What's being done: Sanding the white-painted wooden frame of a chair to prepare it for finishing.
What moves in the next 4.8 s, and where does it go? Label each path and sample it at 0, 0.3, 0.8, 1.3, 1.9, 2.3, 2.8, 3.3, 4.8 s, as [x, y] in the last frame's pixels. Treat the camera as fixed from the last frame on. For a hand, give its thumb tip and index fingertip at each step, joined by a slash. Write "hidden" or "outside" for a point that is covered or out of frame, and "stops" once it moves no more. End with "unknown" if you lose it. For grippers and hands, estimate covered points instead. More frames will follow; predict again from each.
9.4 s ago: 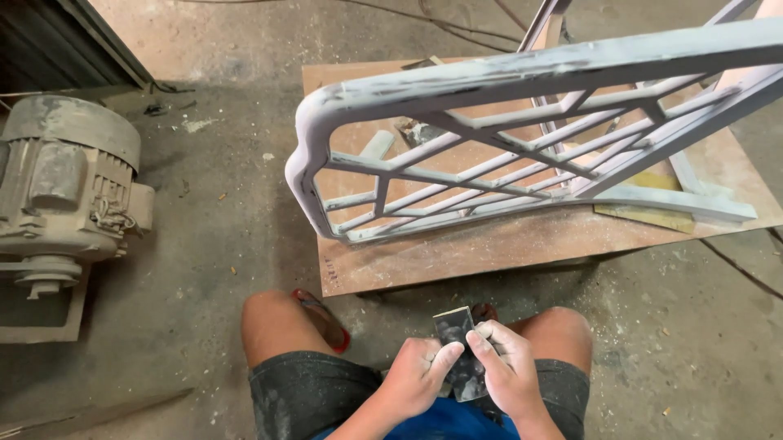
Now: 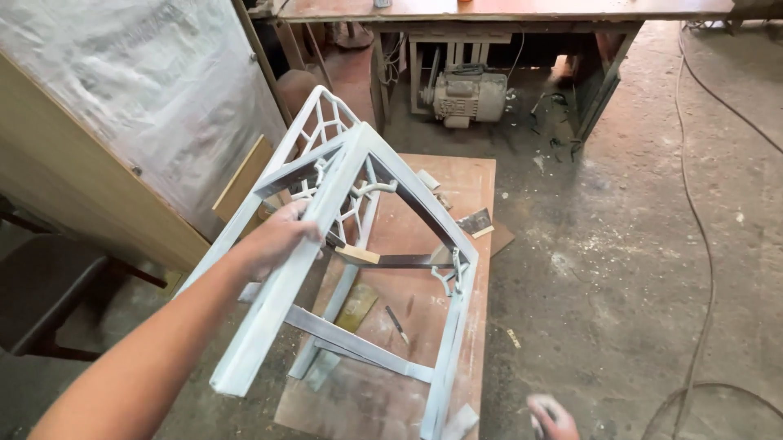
white wooden chair frame: [355, 251] [334, 246] [320, 238] [387, 254] [391, 276] [392, 279] [368, 285] [373, 280] [373, 280]
dark folded sandpaper: [538, 425] [461, 317] hidden hidden hidden hidden hidden hidden [167, 345]
left hand: [319, 240]/[331, 214] [244, 212]/[255, 196] [193, 174]/[190, 176] [244, 231]/[244, 229] [261, 254]/[257, 252] [253, 238]/[262, 245] [189, 352]/[198, 311] outside/[173, 403] [151, 387]/[172, 347]
right hand: [521, 386]/[518, 392] [447, 306]/[449, 311] [415, 275]/[427, 277] [471, 280]/[498, 279] [467, 295]/[492, 294] [459, 293]/[474, 296] outside/[623, 439] unknown

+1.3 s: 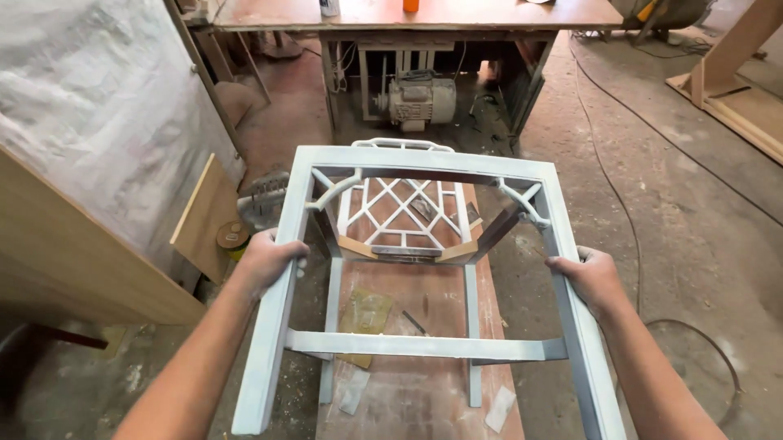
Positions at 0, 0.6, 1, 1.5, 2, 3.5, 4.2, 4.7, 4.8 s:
white wooden chair frame: [416, 257] [421, 277] [423, 280] [419, 288] [423, 282] [423, 282] [409, 266] [406, 269] [402, 269]
dark folded sandpaper: hidden hidden hidden hidden hidden [259, 395] [267, 406] [268, 402] [272, 343]
left hand: [313, 252]/[305, 251] [323, 275]/[312, 274] [313, 259]/[316, 266] [288, 396]/[261, 352] outside outside/[271, 395] outside/[282, 385] outside/[276, 379] [340, 419]/[283, 339]
right hand: [545, 262]/[558, 257] [540, 277]/[552, 272] [537, 275]/[545, 277] [667, 377]/[673, 373] unknown

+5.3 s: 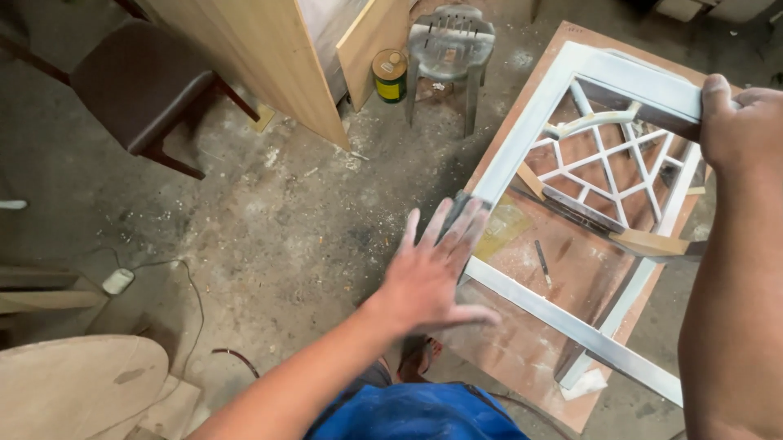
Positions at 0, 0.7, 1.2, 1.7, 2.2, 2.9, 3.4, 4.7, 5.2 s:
white wooden chair frame: [606, 220] [602, 220] [600, 216] [605, 218] [602, 217] [604, 219] [613, 216] [631, 221] [642, 226]
dark folded sandpaper: [462, 216] [424, 265] [457, 208] [467, 228] [450, 252] [440, 259] [445, 245] [483, 197] [496, 176]
left hand: [495, 329]/[478, 220] [461, 384]/[449, 261] [492, 322]/[481, 211] [484, 355]/[471, 237] [471, 376]/[461, 254] [465, 378]/[460, 259] [469, 367]/[467, 245] [513, 316]/[508, 188] [528, 281]/[523, 156]
right hand: [716, 75]/[721, 131] [722, 75]/[727, 104] [723, 79]/[727, 111] [723, 78]/[730, 106] [723, 78]/[732, 106] [718, 78]/[727, 129] [716, 81]/[719, 121] [719, 82]/[721, 116] [721, 82]/[719, 132]

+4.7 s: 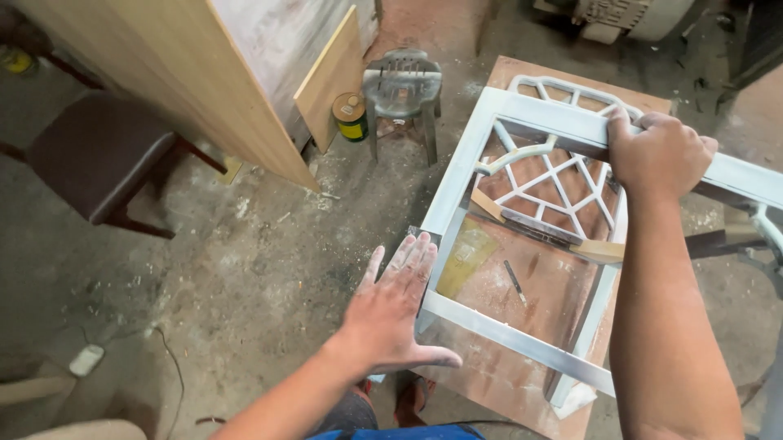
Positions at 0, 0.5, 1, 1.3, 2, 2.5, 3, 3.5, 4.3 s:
white wooden chair frame: [575, 238] [583, 243] [586, 239] [585, 243] [592, 244] [585, 234] [579, 236] [573, 234] [539, 226]
dark folded sandpaper: [422, 242] [433, 220] [455, 158] [466, 144] [477, 138] [485, 92] [487, 78] [428, 248] [480, 112]
left hand: [471, 354]/[440, 233] [479, 317]/[451, 200] [506, 250]/[474, 157] [515, 237]/[484, 144] [522, 234]/[494, 136] [528, 179]/[503, 97] [530, 161]/[508, 75] [365, 262]/[444, 240] [432, 140]/[488, 126]
right hand: [620, 108]/[631, 135] [620, 108]/[630, 151] [620, 109]/[632, 144] [620, 109]/[635, 136] [620, 113]/[634, 137] [621, 112]/[634, 140] [626, 115]/[636, 147] [625, 111]/[633, 142] [576, 226]/[623, 225]

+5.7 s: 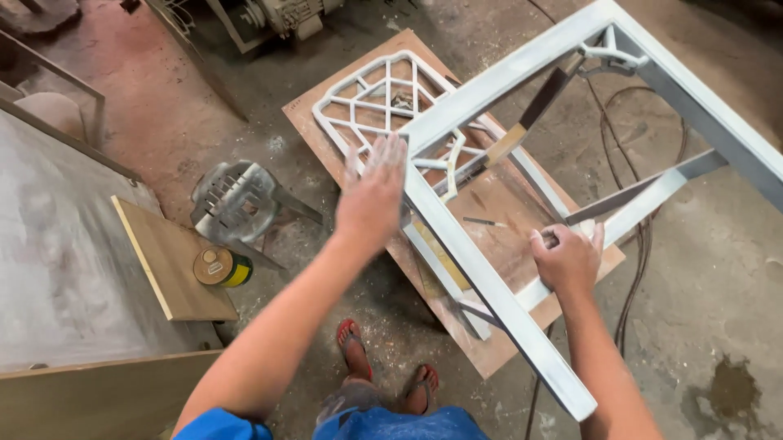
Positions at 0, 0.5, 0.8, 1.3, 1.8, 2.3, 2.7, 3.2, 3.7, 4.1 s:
white wooden chair frame: [520, 196] [511, 182] [515, 184] [515, 184] [514, 180] [512, 184] [511, 180] [513, 181] [515, 184] [517, 193]
dark folded sandpaper: [393, 149] [396, 167] [392, 161] [396, 171] [382, 158] [390, 162] [402, 175] hidden hidden hidden
left hand: [381, 206]/[408, 154] [390, 211]/[411, 162] [386, 215]/[404, 156] [391, 220]/[406, 160] [379, 211]/[396, 158] [378, 211]/[401, 155] [390, 231]/[414, 166] [414, 248]/[449, 197] [443, 308]/[501, 281] [527, 391]/[577, 376]

